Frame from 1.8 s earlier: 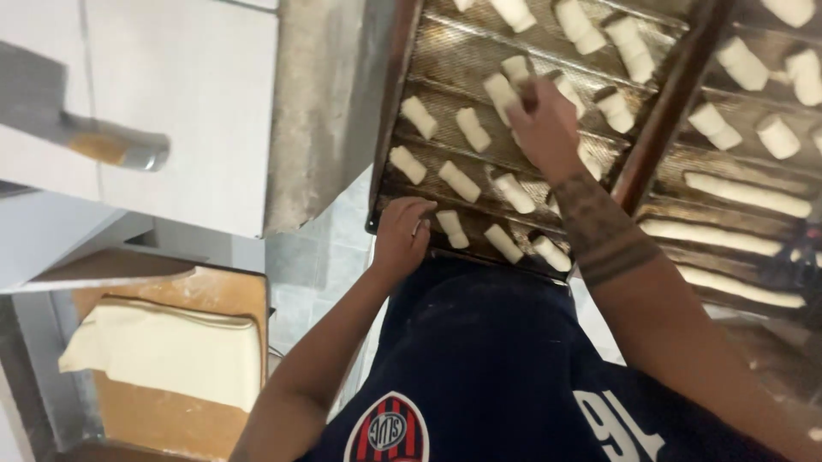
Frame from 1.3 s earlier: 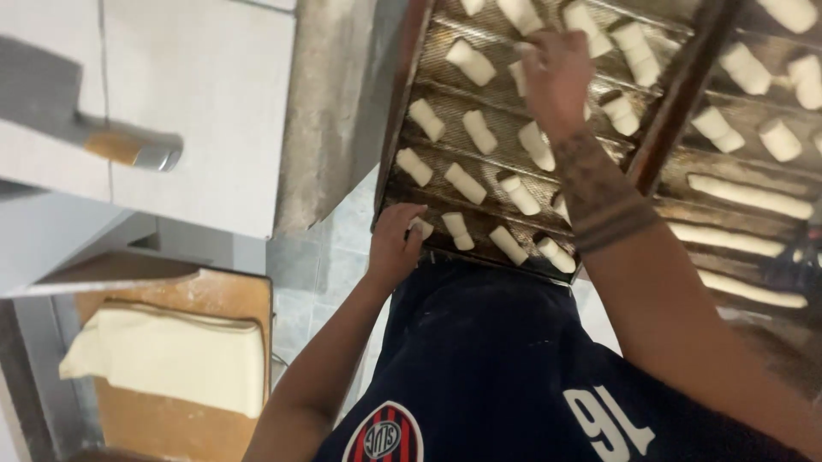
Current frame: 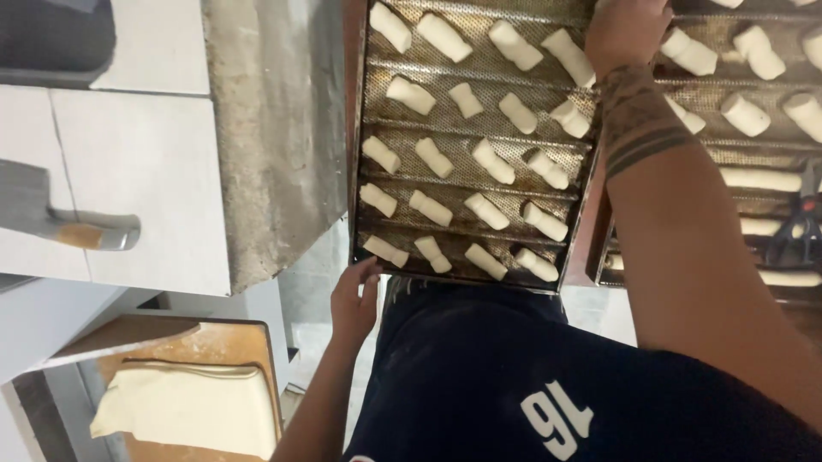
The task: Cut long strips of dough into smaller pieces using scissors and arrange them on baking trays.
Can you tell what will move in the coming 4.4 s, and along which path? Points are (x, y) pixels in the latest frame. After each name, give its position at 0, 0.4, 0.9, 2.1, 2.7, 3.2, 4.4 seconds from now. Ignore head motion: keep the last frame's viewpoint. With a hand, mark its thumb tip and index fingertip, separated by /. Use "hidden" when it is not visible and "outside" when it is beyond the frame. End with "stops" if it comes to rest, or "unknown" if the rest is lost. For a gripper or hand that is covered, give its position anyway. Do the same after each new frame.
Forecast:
blue and red scissors: (804, 216) (804, 216) (804, 216) (804, 216) (804, 216) (804, 216) (705, 323)
long dough strip: hidden hidden hidden outside (711, 345) (678, 255) (690, 259)
left hand: (373, 276)/(374, 258) (409, 257)/(415, 239) (530, 272)/(541, 265) (605, 435)/(607, 423) (655, 349)/(653, 320) (620, 273)/(627, 246) (632, 271)/(624, 248)
right hand: outside (649, 4)/outside (551, 393)/(541, 401) outside (765, 399)/(791, 384) (775, 259)/(806, 244) (718, 331)/(669, 334)

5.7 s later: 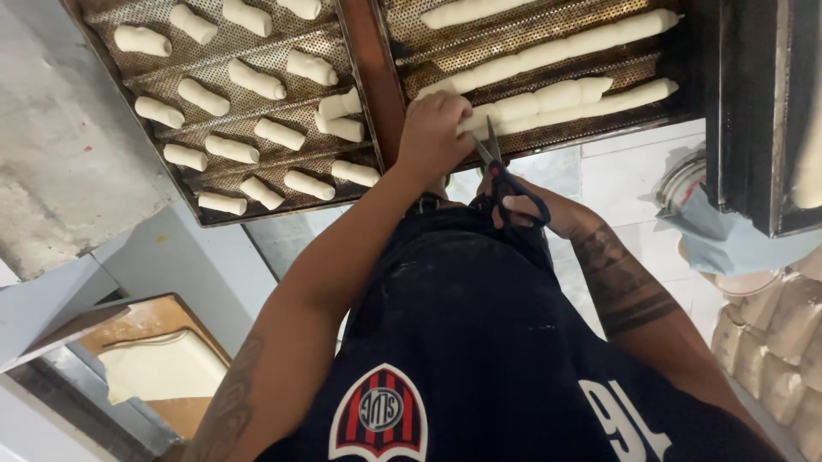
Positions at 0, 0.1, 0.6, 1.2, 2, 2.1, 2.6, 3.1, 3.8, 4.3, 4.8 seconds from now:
blue and red scissors: (501, 177) (501, 172) (518, 166) (548, 159) (579, 162) (585, 154) (587, 116) outside (634, 19) stops
long dough strip: (533, 104) (537, 101) (546, 100) (560, 100) (568, 94) (573, 93) hidden hidden hidden hidden hidden
handful of dough pieces: hidden hidden hidden hidden hidden hidden (530, 90) (450, 166) (463, 115) (278, 82) (211, 122)
cut dough piece: hidden hidden hidden hidden hidden hidden hidden hidden hidden (283, 56) outside
left hand: (465, 131)/(466, 117) (464, 129)/(469, 121) (453, 128)/(459, 103) (510, 125)/(513, 110) (535, 115)/(539, 95) (545, 112)/(549, 94) (530, 100)/(532, 84) (476, 168)/(448, 139) (442, 129)/(447, 100) (275, 99)/(289, 72) (206, 135)/(209, 101)
right hand: (496, 199)/(481, 176) (499, 195)/(483, 173) (511, 199)/(509, 194) (550, 190)/(524, 184) (583, 188)/(557, 189) (594, 175)/(562, 186) (581, 144)/(582, 161) (600, 88)/(626, 62) (478, 135)/(494, 100) (274, 62)/(288, 46) outside

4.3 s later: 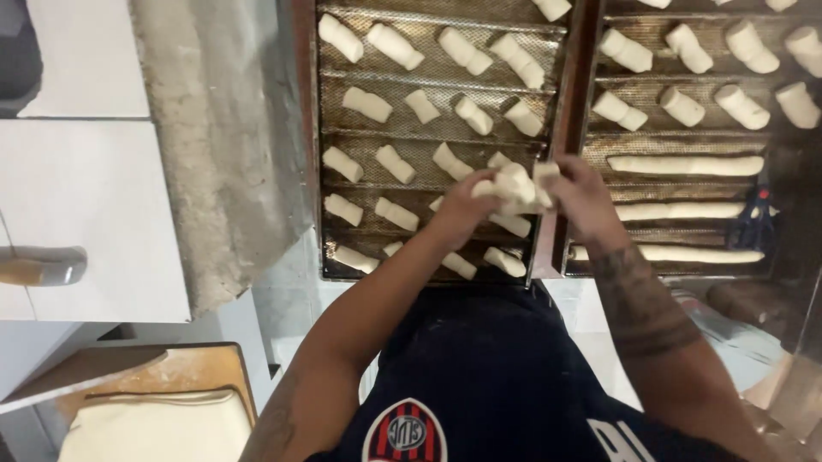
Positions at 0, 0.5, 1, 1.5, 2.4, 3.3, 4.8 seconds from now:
handful of dough pieces: (512, 189) (405, 196) (407, 178) (398, 189) (351, 181) (332, 192) hidden
cut dough piece: (547, 177) outside outside outside outside outside hidden
cut dough piece: hidden (428, 178) (415, 149) outside outside stops
cut dough piece: hidden hidden hidden hidden (376, 97) outside outside
left hand: (503, 200)/(501, 177) (403, 208)/(403, 176) (405, 183)/(404, 164) (402, 194)/(401, 178) (355, 171)/(364, 166) (332, 194)/(334, 169) (334, 257)/(338, 242)
right hand: (545, 181)/(544, 168) (481, 9)/outside (407, 123)/(409, 125) (423, 12)/outside (377, 93)/(375, 88) outside unknown

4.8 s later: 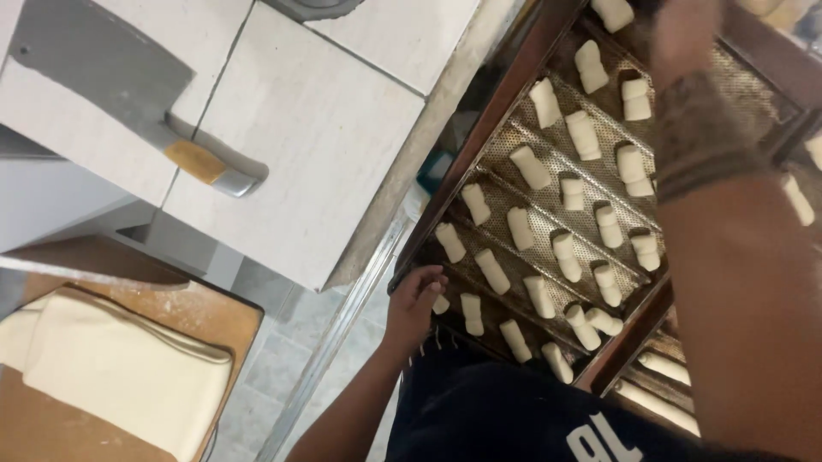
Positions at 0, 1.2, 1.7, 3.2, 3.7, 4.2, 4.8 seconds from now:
folded dough sheet: (116, 372) (97, 391) (45, 419) outside outside outside outside
left hand: (434, 286)/(440, 272) (185, 411)/(185, 413) (141, 433)/(147, 431) outside outside outside outside

